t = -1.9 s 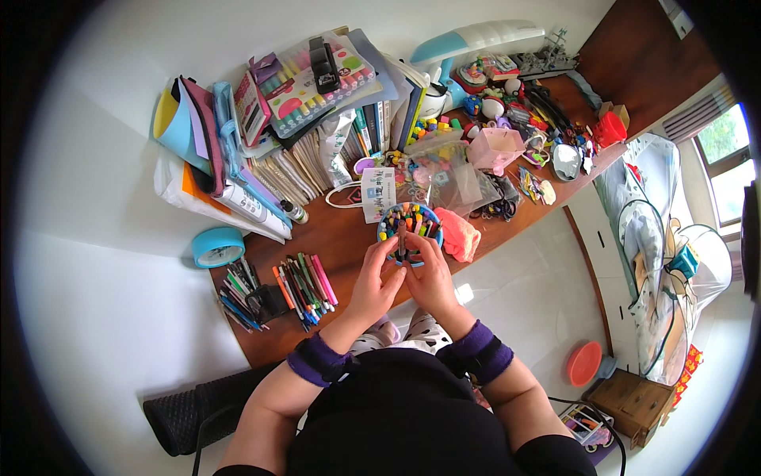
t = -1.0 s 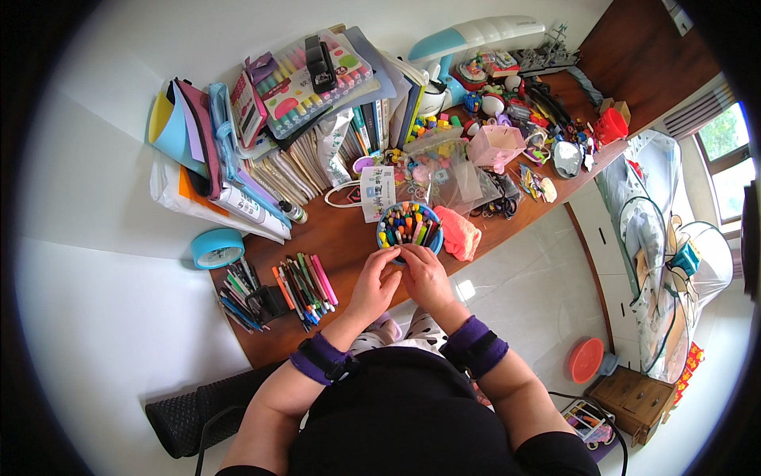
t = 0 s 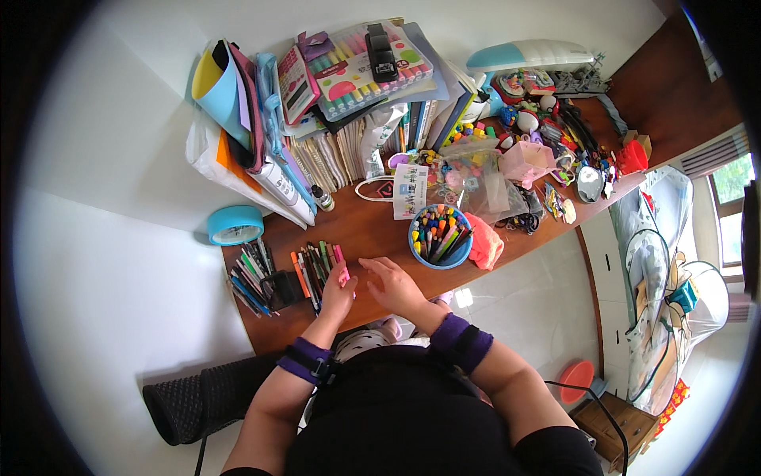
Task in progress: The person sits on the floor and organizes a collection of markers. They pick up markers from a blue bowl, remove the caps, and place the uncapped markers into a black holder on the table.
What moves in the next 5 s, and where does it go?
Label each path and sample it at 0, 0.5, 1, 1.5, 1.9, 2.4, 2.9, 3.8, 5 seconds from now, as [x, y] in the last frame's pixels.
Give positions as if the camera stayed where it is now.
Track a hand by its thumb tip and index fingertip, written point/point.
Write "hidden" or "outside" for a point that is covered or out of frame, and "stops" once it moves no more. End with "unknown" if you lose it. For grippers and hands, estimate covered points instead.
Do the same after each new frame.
pink marker: [341, 263] [347, 263] [358, 265] [365, 267] [388, 245] [443, 244] [438, 248] [426, 246] [426, 246]
red colored pencil: hidden [347, 259] [347, 259] [347, 259] [347, 259] [347, 259] [347, 259] [347, 259] [361, 269]
left hand: [355, 277]/[344, 261] [360, 280]/[349, 264] [365, 275]/[362, 265] [371, 273]/[368, 259] [387, 266]/[382, 240] [434, 269]/[435, 241] [430, 271]/[432, 247] [381, 261]/[382, 243] [362, 272]/[359, 263]
right hand: [372, 283]/[363, 261] [366, 284]/[363, 264] [363, 281]/[355, 268] [366, 280]/[361, 263] [390, 260]/[390, 240] [441, 253]/[445, 235] [439, 257]/[439, 238] [437, 251]/[433, 238] [362, 285]/[355, 266]

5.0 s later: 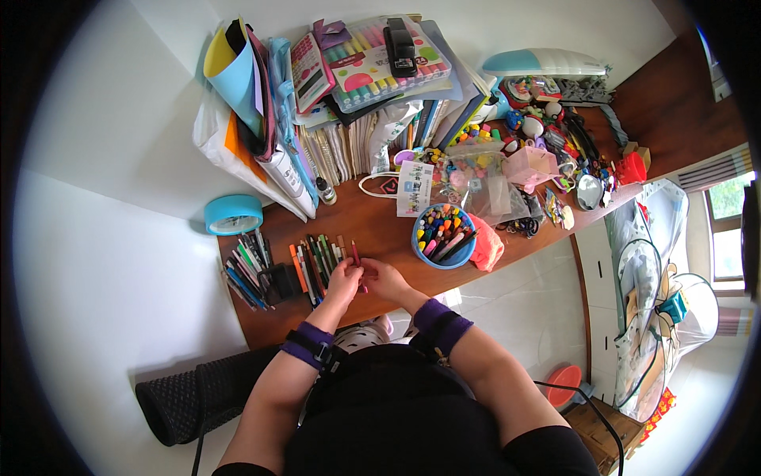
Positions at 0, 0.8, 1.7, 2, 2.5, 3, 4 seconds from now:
red colored pencil: [359, 265] [379, 257] [446, 254] [442, 253] hidden hidden hidden
tan-capped marker: [341, 248] [341, 248] [341, 248] [341, 248] [341, 248] [342, 254] [365, 256]
left hand: [361, 268]/[357, 259] [375, 268]/[373, 251] [428, 276]/[431, 253] [425, 277]/[428, 253] [386, 270]/[383, 248] [354, 270]/[345, 257] [363, 264]/[359, 255]
right hand: [360, 282]/[354, 262] [380, 266]/[378, 250] [439, 261]/[441, 247] [437, 259]/[436, 246] [429, 260]/[427, 249] [376, 280]/[374, 258] [364, 278]/[360, 261]

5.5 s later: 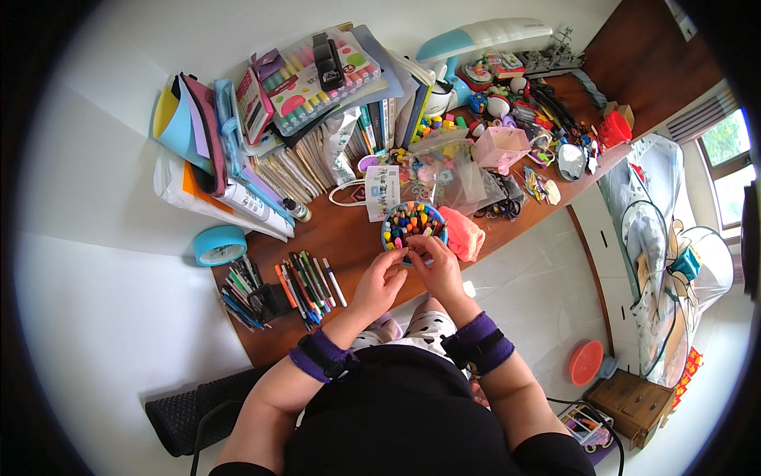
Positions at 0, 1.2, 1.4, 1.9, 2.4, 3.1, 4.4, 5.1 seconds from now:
white marker with dark band: [334, 282] [352, 274] [359, 267] [362, 271] [353, 273] [406, 248] hidden hidden
slim white pen: [323, 281] [339, 274] [342, 268] stops
left hand: [403, 274]/[406, 251] [344, 279]/[341, 266] [355, 274]/[350, 262] [360, 269]/[358, 263] [349, 272]/[350, 261] [398, 267]/[401, 247] [354, 271]/[354, 257] [342, 273]/[336, 265]
right hand: [412, 254]/[412, 241] [367, 283]/[360, 269] [364, 282]/[360, 259] [362, 283]/[362, 262] [356, 278]/[354, 260] [413, 257]/[412, 243] [395, 272]/[387, 263] [350, 289]/[347, 262]

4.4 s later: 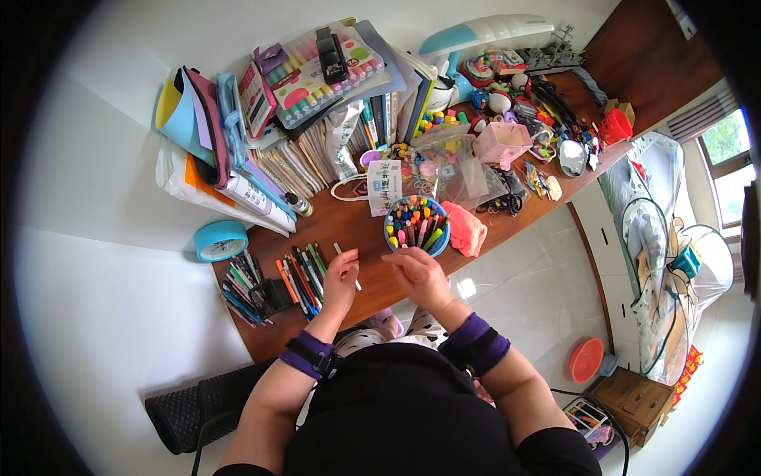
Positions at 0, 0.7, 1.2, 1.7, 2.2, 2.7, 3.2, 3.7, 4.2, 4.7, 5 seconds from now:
slim white pen: [347, 267] [347, 264] [350, 270] [349, 255] [406, 236] [409, 244] [403, 245] hidden hidden hidden hidden
dark green colored pencil: hidden hidden hidden hidden hidden hidden hidden hidden [323, 256] [341, 259] [342, 263]
left hand: [356, 266]/[356, 252] [343, 268]/[337, 261] [343, 268]/[342, 261] [346, 265]/[344, 248] [397, 261]/[401, 239] [405, 266]/[408, 246] [393, 266]/[397, 248] [343, 271]/[332, 256] [339, 275]/[326, 263] [345, 269]/[333, 259] [349, 267]/[341, 261]
right hand: [397, 266]/[390, 257] [352, 284]/[348, 257] [349, 281]/[349, 258] [351, 264]/[350, 245] [408, 246]/[410, 232] [415, 251]/[414, 237] [414, 251]/[411, 243] [374, 276]/[366, 266] [354, 285]/[349, 264] [351, 280]/[349, 259] [350, 279]/[349, 263]

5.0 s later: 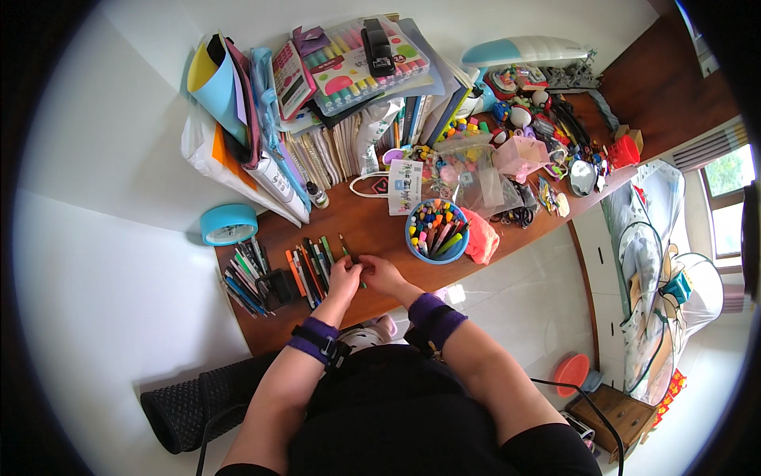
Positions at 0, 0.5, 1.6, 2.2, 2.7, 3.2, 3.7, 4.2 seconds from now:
dark green colored pencil: [351, 258] [353, 264] [438, 244] [433, 245] hidden hidden hidden hidden
left hand: [358, 264]/[348, 257] [362, 266]/[358, 269] [427, 260]/[433, 246] [421, 263]/[426, 247] [346, 265]/[344, 252] [348, 275]/[340, 264] [362, 274]/[353, 266] [366, 271]/[361, 259]
right hand: [358, 275]/[358, 259] [354, 279]/[353, 269] [438, 253]/[444, 243] [436, 253]/[441, 243] [401, 270]/[397, 259] [361, 289]/[356, 268] [361, 286]/[356, 269] [360, 281]/[358, 262]

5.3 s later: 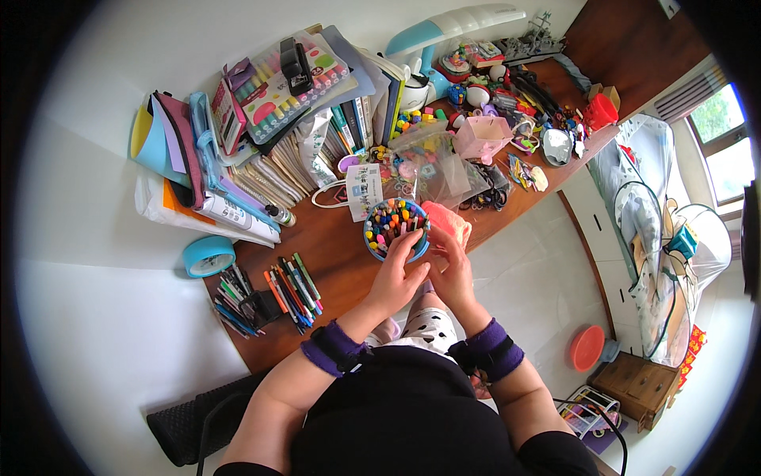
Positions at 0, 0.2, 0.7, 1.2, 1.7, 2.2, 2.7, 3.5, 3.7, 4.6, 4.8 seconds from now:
green-capped marker: [307, 276] [307, 276] [307, 276] [307, 271] [317, 267] [338, 266] [340, 277] [386, 246] [417, 235] [410, 229] [409, 230]
left hand: [426, 265]/[421, 231] [419, 269]/[416, 235] [362, 271]/[358, 250] [327, 279]/[311, 267] [330, 276]/[317, 268] [342, 275]/[334, 270] [339, 275]/[339, 268] [376, 265]/[380, 247] [408, 262]/[411, 237] [411, 260]/[412, 240] [403, 267]/[409, 253]
right hand: [430, 258]/[432, 229] [431, 259]/[434, 230] [391, 267]/[384, 241] [343, 291]/[333, 265] [345, 287]/[336, 265] [343, 283]/[341, 265] [341, 284]/[339, 266] [389, 258]/[390, 232] [417, 246]/[420, 222] [430, 246]/[419, 226] [431, 247]/[418, 223]

